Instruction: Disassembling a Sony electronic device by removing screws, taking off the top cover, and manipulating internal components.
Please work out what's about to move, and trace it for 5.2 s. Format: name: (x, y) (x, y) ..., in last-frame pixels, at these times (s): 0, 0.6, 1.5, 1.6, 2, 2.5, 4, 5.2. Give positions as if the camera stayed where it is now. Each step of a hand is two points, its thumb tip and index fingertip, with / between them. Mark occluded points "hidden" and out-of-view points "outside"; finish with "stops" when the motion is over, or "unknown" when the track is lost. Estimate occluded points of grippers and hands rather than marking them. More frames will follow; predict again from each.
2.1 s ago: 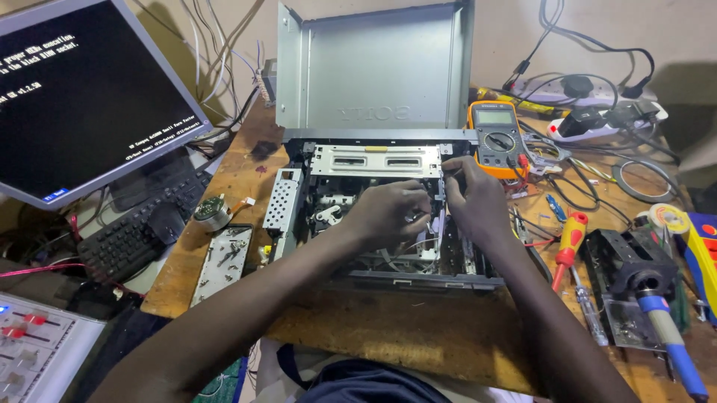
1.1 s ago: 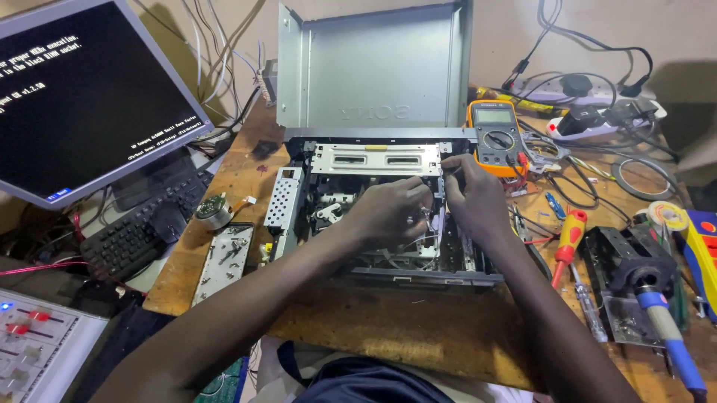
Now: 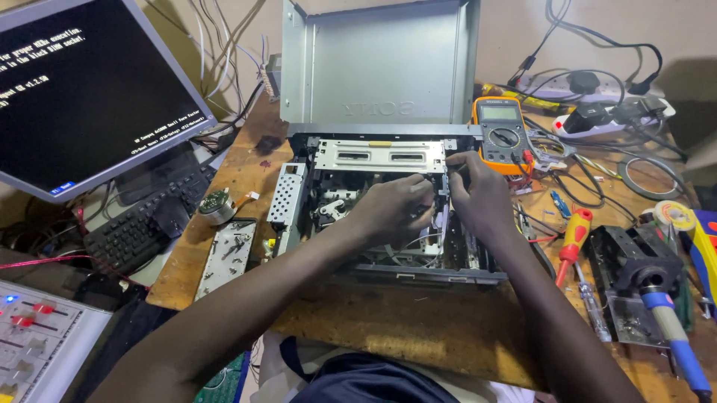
small white and metal mechanism part: hidden hidden hidden hidden hidden hidden (433, 168) (447, 173)
left hand: (435, 216)/(427, 205) (431, 212)/(429, 205) (424, 209)/(428, 205) (426, 210)/(430, 202) (427, 209)/(429, 200) (424, 186)/(423, 183) (428, 171)/(431, 165) (388, 229)/(394, 229)
right hand: (455, 178)/(448, 163) (456, 177)/(450, 162) (456, 176)/(450, 162) (456, 177)/(450, 162) (457, 177)/(449, 162) (457, 173)/(445, 159) (437, 173)/(438, 166) (453, 170)/(460, 177)

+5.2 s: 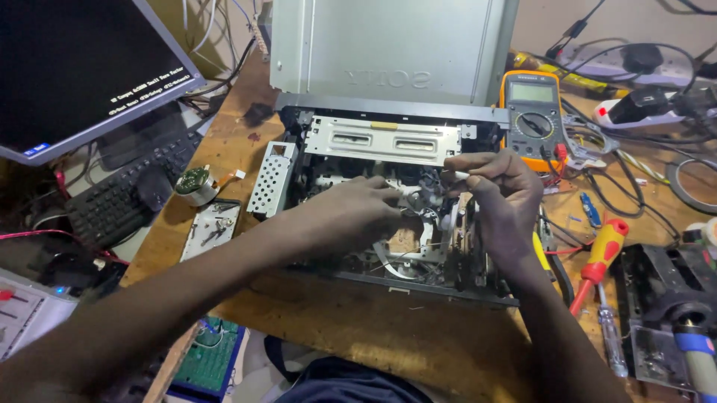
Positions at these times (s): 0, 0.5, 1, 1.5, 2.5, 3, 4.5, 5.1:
small white and metal mechanism part: (460, 175) (462, 179) (460, 181) (452, 175) (442, 179) (445, 180) (442, 182) hidden
left hand: (383, 232)/(391, 233) (380, 236)/(390, 234) (385, 234)/(394, 228) (352, 221)/(381, 215) (340, 252)/(363, 249) (344, 259)/(362, 252) (339, 256)/(362, 252) (347, 227)/(364, 227)
right hand: (468, 172)/(475, 181) (468, 172)/(472, 176) (467, 174)/(470, 175) (461, 175)/(462, 170) (449, 178)/(450, 169) (451, 178)/(450, 169) (448, 180)/(448, 171) (407, 232)/(390, 227)

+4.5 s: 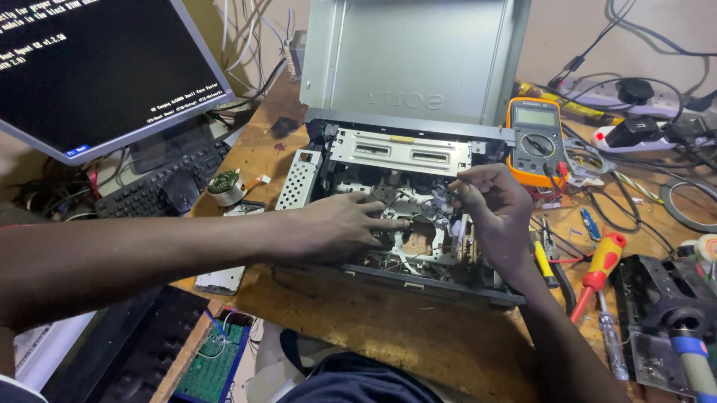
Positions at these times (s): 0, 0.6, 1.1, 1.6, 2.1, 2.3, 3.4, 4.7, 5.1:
small white and metal mechanism part: (454, 186) hidden hidden hidden hidden hidden hidden (488, 179) (483, 178)
left hand: (358, 250)/(378, 249) (367, 224)/(381, 225) (357, 228)/(370, 225) (352, 237)/(367, 221) (360, 228)/(368, 220) (384, 218)/(393, 205) (416, 209)/(422, 207) (426, 210)/(432, 203) (427, 221)/(432, 214)
right hand: (459, 184)/(459, 177) (421, 231)/(404, 228) (406, 243)/(394, 233) (407, 239)/(399, 234) (393, 239)/(397, 235) (406, 212)/(408, 209) (476, 192)/(467, 175) (495, 181)/(500, 174) (488, 180)/(494, 172)

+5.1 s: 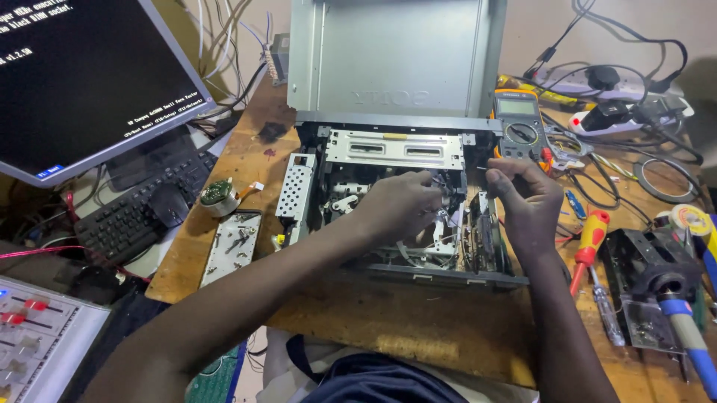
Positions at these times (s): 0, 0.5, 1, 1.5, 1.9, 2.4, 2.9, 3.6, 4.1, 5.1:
left hand: (430, 214)/(434, 208) (443, 203)/(446, 198) (442, 213)/(441, 210) (439, 215)/(439, 213) (438, 216)/(435, 214) (438, 217)/(434, 214) (432, 214)/(434, 212) (418, 220)/(430, 206) (413, 206)/(438, 192) (411, 195)/(439, 189)
right hand: (488, 170)/(492, 162) (489, 169)/(494, 158) (477, 185)/(473, 176) (456, 207)/(444, 183) (456, 213)/(444, 195) (454, 213)/(442, 198) (450, 215)/(443, 216) (445, 210)/(437, 211) (447, 212)/(437, 205) (470, 179)/(453, 166)

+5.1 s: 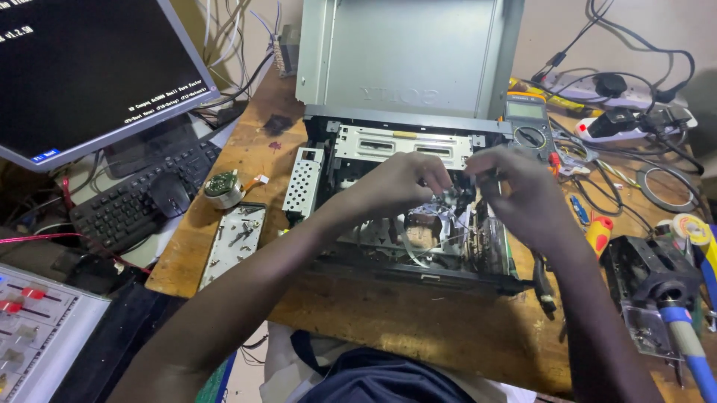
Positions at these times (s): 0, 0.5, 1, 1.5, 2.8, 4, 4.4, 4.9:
left hand: (423, 195)/(451, 190) (457, 160)/(465, 161) (445, 220)/(454, 210) (461, 216)/(453, 206) (454, 215)/(459, 210) stops
right hand: (484, 181)/(468, 167) (510, 162)/(513, 149) (503, 163)/(504, 153) (506, 165)/(502, 154) (509, 162)/(500, 150) (507, 167)/(497, 158) stops

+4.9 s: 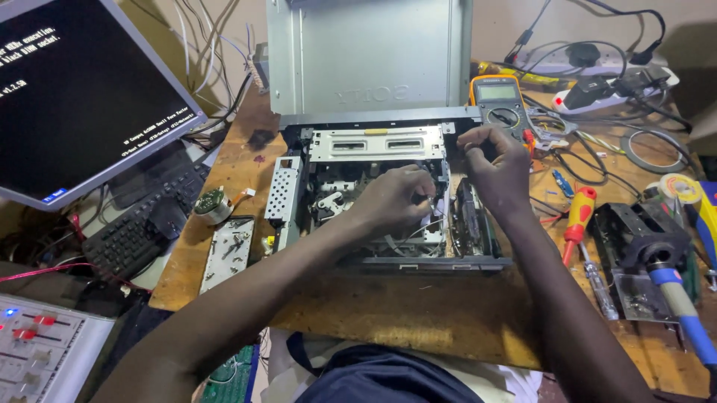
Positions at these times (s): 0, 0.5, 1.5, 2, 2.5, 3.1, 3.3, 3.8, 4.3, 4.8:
right hand: (473, 148)/(462, 140) (426, 196)/(440, 139) (428, 198)/(433, 141) (426, 198)/(431, 139) (427, 199)/(432, 140) (428, 195)/(432, 140) (427, 198)/(432, 140) (427, 197)/(433, 143) (466, 164)/(467, 129) (475, 162)/(473, 150)

